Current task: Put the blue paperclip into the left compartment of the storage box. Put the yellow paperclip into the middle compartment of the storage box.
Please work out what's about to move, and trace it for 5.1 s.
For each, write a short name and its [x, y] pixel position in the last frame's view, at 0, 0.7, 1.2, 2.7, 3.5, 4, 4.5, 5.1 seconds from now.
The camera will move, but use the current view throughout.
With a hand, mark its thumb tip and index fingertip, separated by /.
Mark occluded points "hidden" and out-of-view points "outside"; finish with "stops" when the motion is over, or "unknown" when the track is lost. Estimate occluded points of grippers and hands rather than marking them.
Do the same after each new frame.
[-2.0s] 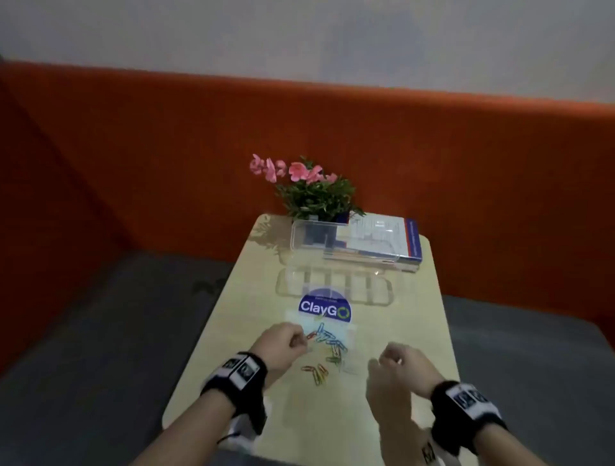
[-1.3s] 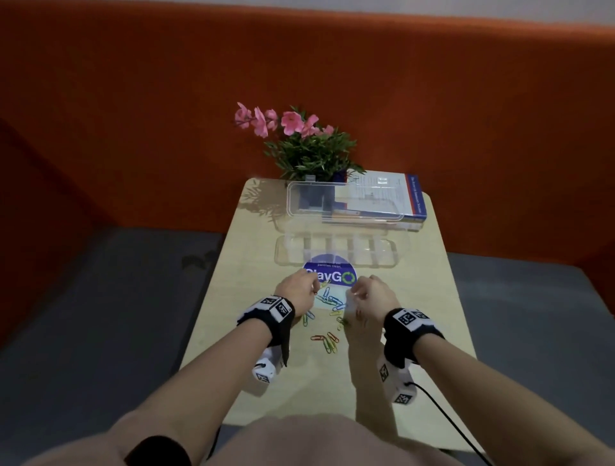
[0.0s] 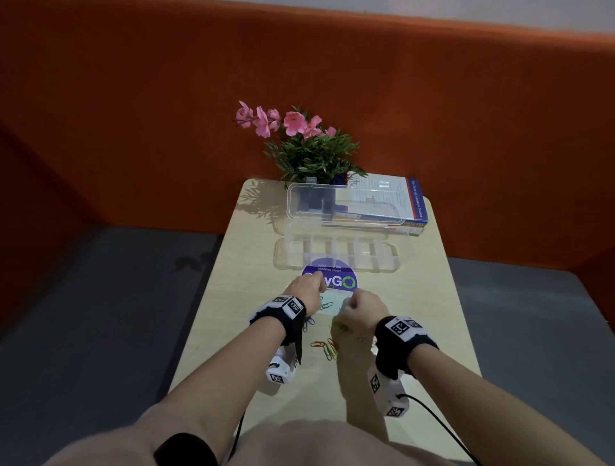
blue paperclips: hidden [387, 314] hidden hidden hidden [306, 249] stops
left hand: [311, 292]/[321, 287] [308, 276]/[320, 265] [303, 297]/[295, 304] [300, 223]/[305, 224] [260, 278]/[270, 283] [308, 295]/[313, 291] [313, 308]/[315, 306] [316, 301]/[325, 296]
right hand: [347, 306]/[351, 309] [375, 302]/[372, 309] [329, 311]/[329, 317] [364, 306]/[355, 301] [307, 221]/[300, 219] [362, 299]/[356, 300] [372, 300]/[373, 299] [375, 308]/[377, 309]

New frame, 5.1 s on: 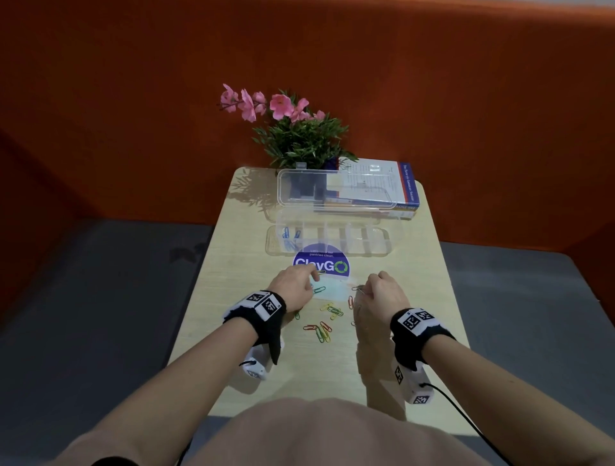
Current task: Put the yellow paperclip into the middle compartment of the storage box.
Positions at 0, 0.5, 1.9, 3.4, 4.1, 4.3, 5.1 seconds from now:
white paperclips: [358, 317] [358, 317] [303, 249] [310, 233] stops
left hand: [308, 286]/[317, 280] [357, 295]/[348, 298] [309, 240]/[308, 240] [295, 287]/[299, 287] [289, 296]/[286, 297] [296, 292]/[295, 294] [317, 290]/[311, 302]
right hand: [367, 291]/[369, 292] [384, 295]/[380, 294] [361, 322]/[359, 325] [333, 265]/[321, 267] [337, 273]/[335, 276] [341, 287]/[345, 282] [336, 294]/[341, 295]

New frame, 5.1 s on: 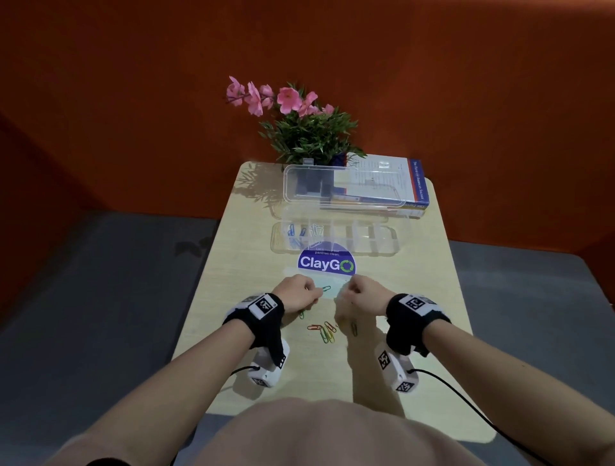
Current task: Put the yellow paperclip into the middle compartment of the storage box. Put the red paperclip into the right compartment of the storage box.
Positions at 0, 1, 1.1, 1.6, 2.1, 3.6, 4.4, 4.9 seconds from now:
yellow paperclips: [329, 334] [330, 329] [330, 329] [324, 312] hidden [332, 229] [340, 232] [340, 232]
left hand: [322, 290]/[316, 302] [328, 339]/[335, 329] [330, 338]/[334, 330] [323, 313]/[323, 307] [326, 317]/[330, 309] [335, 225]/[343, 224] [296, 229]/[306, 234] [306, 284]/[309, 277]
right hand: [341, 294]/[346, 295] [346, 320]/[343, 312] [349, 322]/[344, 317] [378, 295]/[385, 297] [367, 306]/[373, 299] [383, 284]/[374, 283] [355, 208]/[346, 209] [354, 293]/[356, 294]

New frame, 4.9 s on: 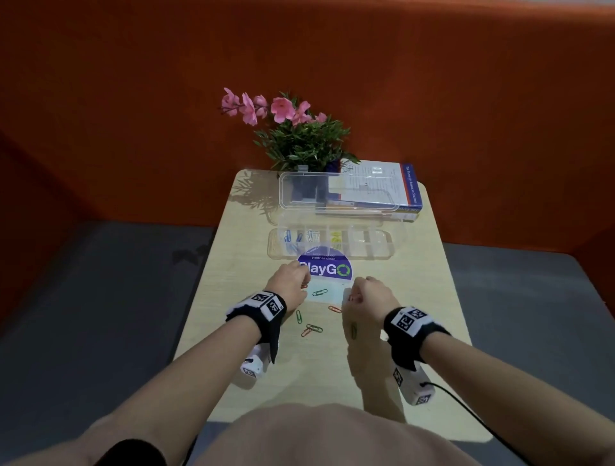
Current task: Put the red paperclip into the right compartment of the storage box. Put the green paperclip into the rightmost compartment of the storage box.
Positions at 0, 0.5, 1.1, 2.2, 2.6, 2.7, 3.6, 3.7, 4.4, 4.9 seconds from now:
red paperclip: [305, 285] hidden hidden hidden hidden hidden hidden hidden [357, 236] [357, 236]
left hand: [303, 289]/[306, 281] [297, 279]/[306, 278] [315, 296]/[303, 305] [302, 328]/[306, 323] [300, 326]/[300, 324] [303, 318]/[298, 318] [361, 226]/[371, 226] [363, 219]/[367, 218] [316, 281]/[318, 280] [299, 309]/[302, 306]
right hand: [351, 297]/[354, 298] [346, 300]/[349, 301] [327, 302]/[336, 303] [355, 292]/[359, 293] [364, 295]/[358, 294] [368, 282]/[365, 282] [399, 285]/[389, 278] [401, 290]/[392, 281] [361, 288]/[364, 296] [338, 289]/[338, 287]

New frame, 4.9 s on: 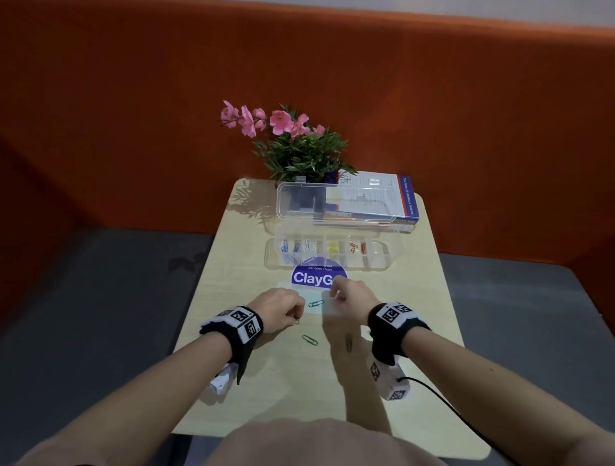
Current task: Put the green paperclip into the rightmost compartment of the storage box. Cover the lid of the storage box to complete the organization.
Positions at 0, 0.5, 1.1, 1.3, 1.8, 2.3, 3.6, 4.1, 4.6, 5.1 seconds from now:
clear storage box lid: [336, 203] [336, 203] [336, 203] [336, 203] [336, 203] [336, 203] [336, 203] [334, 203] [333, 241] [331, 249]
green paperclip: [316, 303] [315, 309] [336, 305] hidden hidden hidden [378, 243] [378, 243] hidden hidden
green paperclip: [296, 320] hidden hidden hidden hidden hidden hidden [372, 248] hidden hidden
green paperclip: [310, 340] [310, 340] [310, 340] [310, 340] [312, 330] hidden hidden [372, 248] hidden hidden
left hand: [295, 320]/[298, 317] [295, 316]/[295, 314] [300, 307]/[306, 306] [314, 316]/[315, 327] [311, 333]/[306, 324] [315, 317]/[306, 319] [380, 217]/[379, 222] [290, 207]/[278, 213] [289, 234]/[279, 224] [295, 268]/[295, 215]
right hand: [334, 300]/[334, 298] [316, 308]/[320, 302] [343, 304]/[336, 301] [359, 301]/[365, 315] [346, 334]/[346, 339] [375, 310]/[384, 312] [418, 230]/[408, 224] [395, 199]/[389, 213] [389, 250]/[387, 236] [371, 271]/[372, 223]

